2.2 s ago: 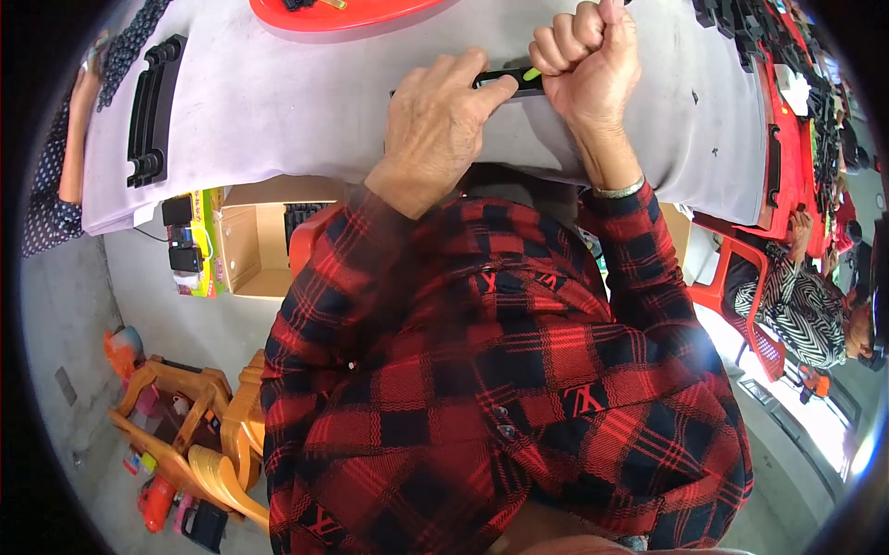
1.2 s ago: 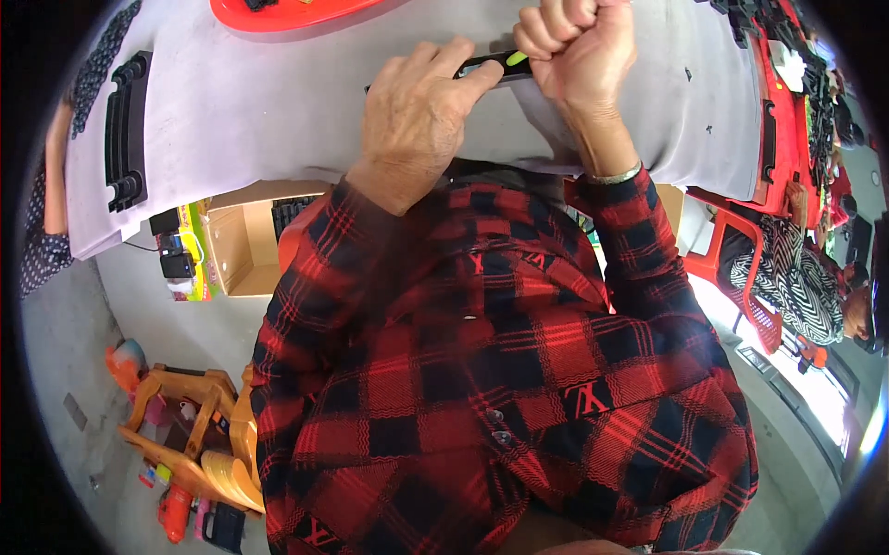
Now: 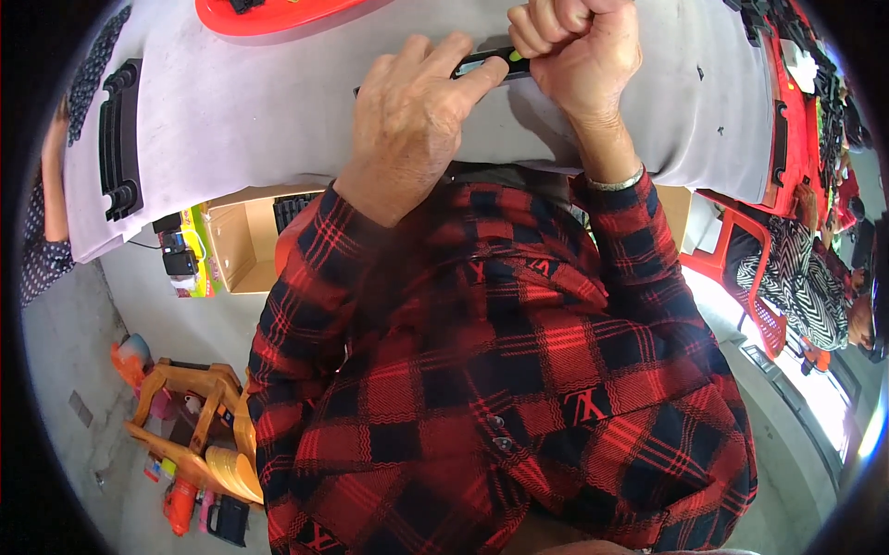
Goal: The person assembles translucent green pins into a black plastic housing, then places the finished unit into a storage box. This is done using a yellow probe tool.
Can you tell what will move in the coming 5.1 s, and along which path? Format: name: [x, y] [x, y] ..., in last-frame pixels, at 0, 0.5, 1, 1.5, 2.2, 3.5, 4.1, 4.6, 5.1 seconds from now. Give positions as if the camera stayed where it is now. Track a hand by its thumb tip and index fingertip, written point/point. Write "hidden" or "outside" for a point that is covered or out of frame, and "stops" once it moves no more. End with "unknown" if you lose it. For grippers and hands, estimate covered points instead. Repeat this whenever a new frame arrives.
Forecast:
yellow-handled probe tool: [515, 55] [515, 54] [514, 55] [511, 56] [609, 39] [516, 59] [523, 59] [550, 45] [577, 33]
left hand: [464, 91]/[495, 68] [459, 89]/[493, 71] [451, 88]/[495, 61] [447, 83]/[492, 59] [442, 89]/[486, 62] [444, 92]/[498, 64] [478, 74]/[493, 56] [453, 84]/[496, 58] [453, 91]/[492, 66]
right hand: outside/[579, 29] outside/[582, 30] outside/[564, 22] outside/[546, 24] outside outside/[574, 33] outside/[584, 22] outside outside/[573, 4]

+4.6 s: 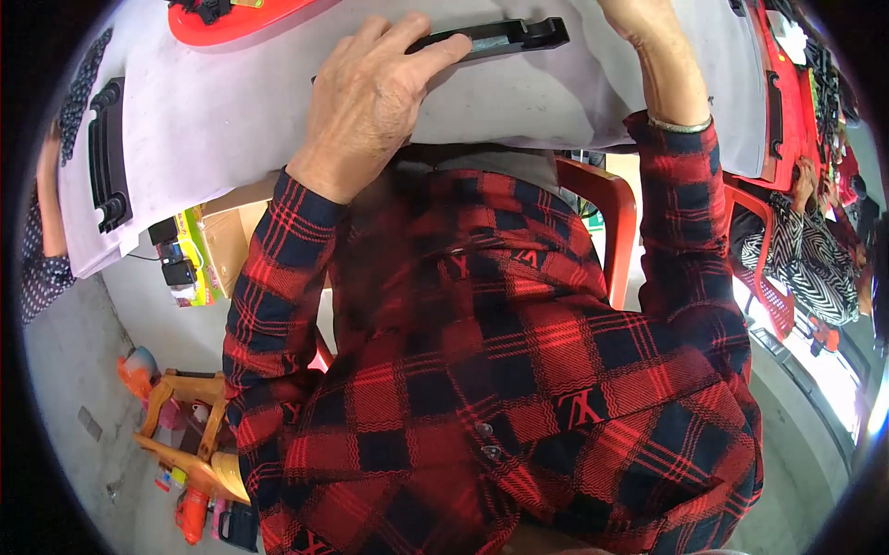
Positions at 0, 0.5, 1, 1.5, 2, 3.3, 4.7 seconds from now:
yellow-handled probe tool: [515, 17] [540, 4] outside stops
black plastic housing: [440, 47] [439, 49] [432, 50] [437, 51] [439, 49] [436, 49] [397, 52]
left hand: [420, 70]/[461, 40] [421, 77]/[458, 48] [419, 74]/[455, 47] [420, 77]/[460, 49] [418, 76]/[463, 45] [427, 75]/[463, 46] [404, 70]/[409, 46]
right hand: outside outside [487, 31]/[484, 27] [485, 38]/[487, 35] [473, 42]/[488, 37] [477, 35]/[486, 37] [429, 36]/[439, 35]

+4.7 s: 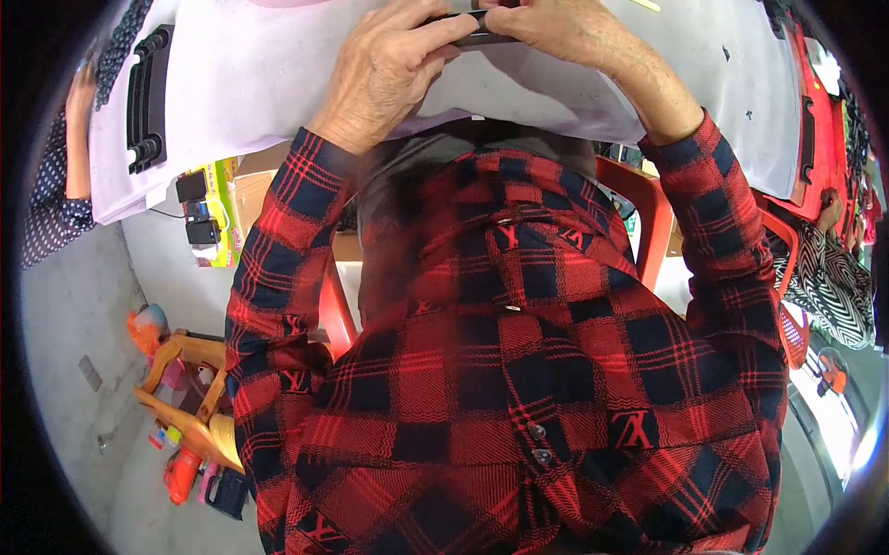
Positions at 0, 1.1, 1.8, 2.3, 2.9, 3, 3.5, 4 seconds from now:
black plastic housing: [461, 26] [486, 26] [502, 24] [496, 23] [468, 38] [469, 33] [465, 47] hidden
left hand: [468, 42]/[477, 19] [441, 49]/[456, 22] [493, 44]/[476, 16] [478, 40]/outside [473, 50]/outside [475, 49]/outside [473, 57]/[478, 18] [187, 142]/[169, 141]
right hand: [491, 17]/[500, 17] [499, 10]/[494, 6] [529, 67]/[528, 25] [549, 49]/[548, 10] [500, 60]/[484, 35] [502, 56]/[484, 34] [509, 63]/[485, 37] [547, 31]/[550, 27]

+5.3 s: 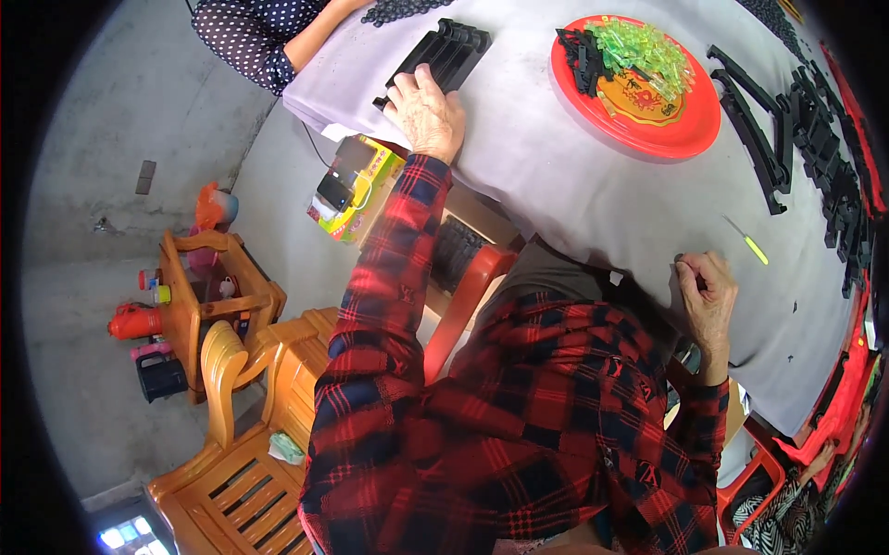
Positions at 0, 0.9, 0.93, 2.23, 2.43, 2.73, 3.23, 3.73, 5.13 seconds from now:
black plastic housing: [414, 65] [417, 72] [417, 71] [378, 226] [395, 227] [405, 232] [412, 233] hidden hidden
bunch of assembled black housings: [450, 58] [445, 73] [445, 72] [393, 227] [407, 226] [414, 229] [420, 229] [422, 234] hidden
left hand: [451, 94]/[426, 69] [444, 74]/[429, 42] [444, 74]/[429, 42] [398, 239]/[374, 223] [416, 242]/[393, 225] [423, 247]/[404, 230] [428, 243]/[411, 228] [434, 243]/[420, 230] [392, 147]/[391, 136]
right hand: [681, 264]/[684, 264] [682, 267]/[683, 266] [682, 266]/[683, 265] [671, 291]/[693, 267] [632, 298]/[666, 258] [573, 260]/[598, 206] [572, 263]/[604, 210] [579, 270]/[608, 212] [610, 230]/[626, 206]

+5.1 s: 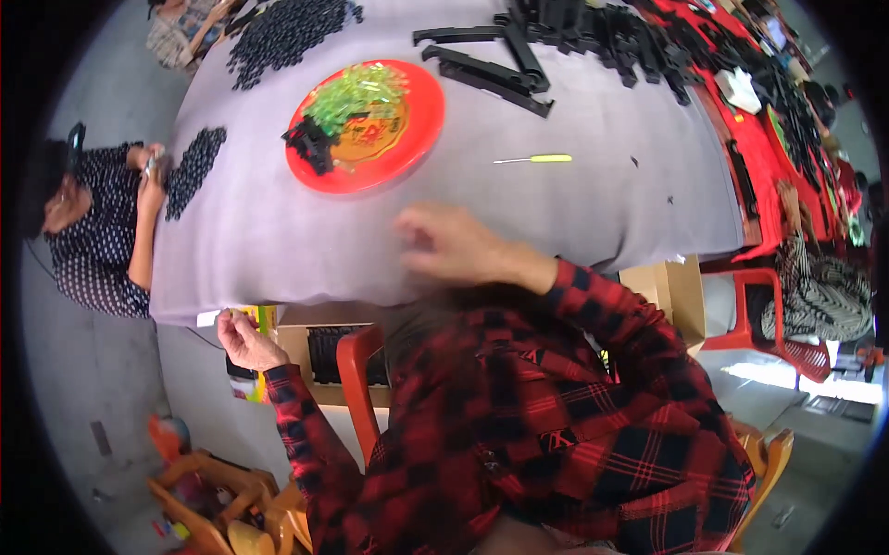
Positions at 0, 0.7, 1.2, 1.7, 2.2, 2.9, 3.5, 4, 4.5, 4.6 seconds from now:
black plastic housing: [488, 82] [484, 77] [491, 160] [470, 216] [471, 210] [470, 210] [463, 210] [467, 209] [477, 219] [474, 221]
translucent green pin: hidden hidden hidden hidden hidden hidden [345, 150] [447, 147] [483, 210] [482, 215]
left hand: [240, 313]/[234, 306] [412, 233]/[409, 222] [417, 232]/[384, 201] [427, 233]/[418, 203] [423, 227]/[419, 202] [427, 229]/[422, 201] [434, 230]/[429, 201] [441, 227]/[422, 187] [456, 232]/[449, 204] [457, 236]/[450, 207]
right hand: [409, 260]/[407, 232] [525, 112]/[539, 99] [545, 191]/[551, 168] [530, 227]/[530, 202] [530, 221]/[531, 197] [413, 135]/[410, 128] [356, 159]/[362, 148] [459, 148]/[452, 146] [497, 205]/[490, 195] [496, 211]/[490, 200]

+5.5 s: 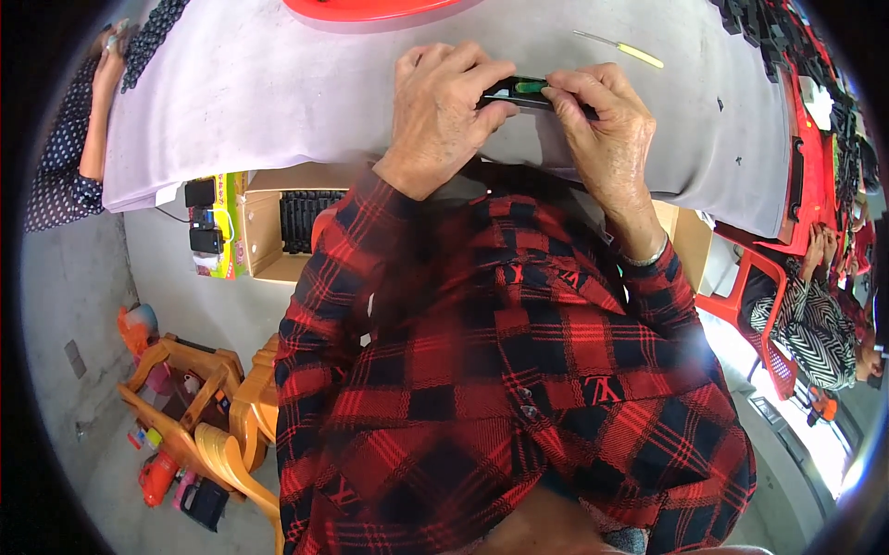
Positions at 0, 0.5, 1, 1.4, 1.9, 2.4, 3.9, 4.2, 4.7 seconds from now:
left hand: [508, 107]/[508, 71] [508, 104]/[509, 67] [504, 102]/[505, 66] [502, 101]/[517, 82] [503, 101]/[520, 86] [482, 105]/[510, 90] [491, 120]/[495, 102] [492, 117]/[496, 99] [497, 113]/[496, 95]
right hand: [553, 91]/[551, 82] [553, 96]/[550, 83] [519, 142]/[528, 89] [526, 160]/[531, 109] [544, 150]/[548, 126] [655, 64]/[662, 48] [572, 106]/[575, 89] [538, 136]/[557, 99] [524, 100]/[545, 82]

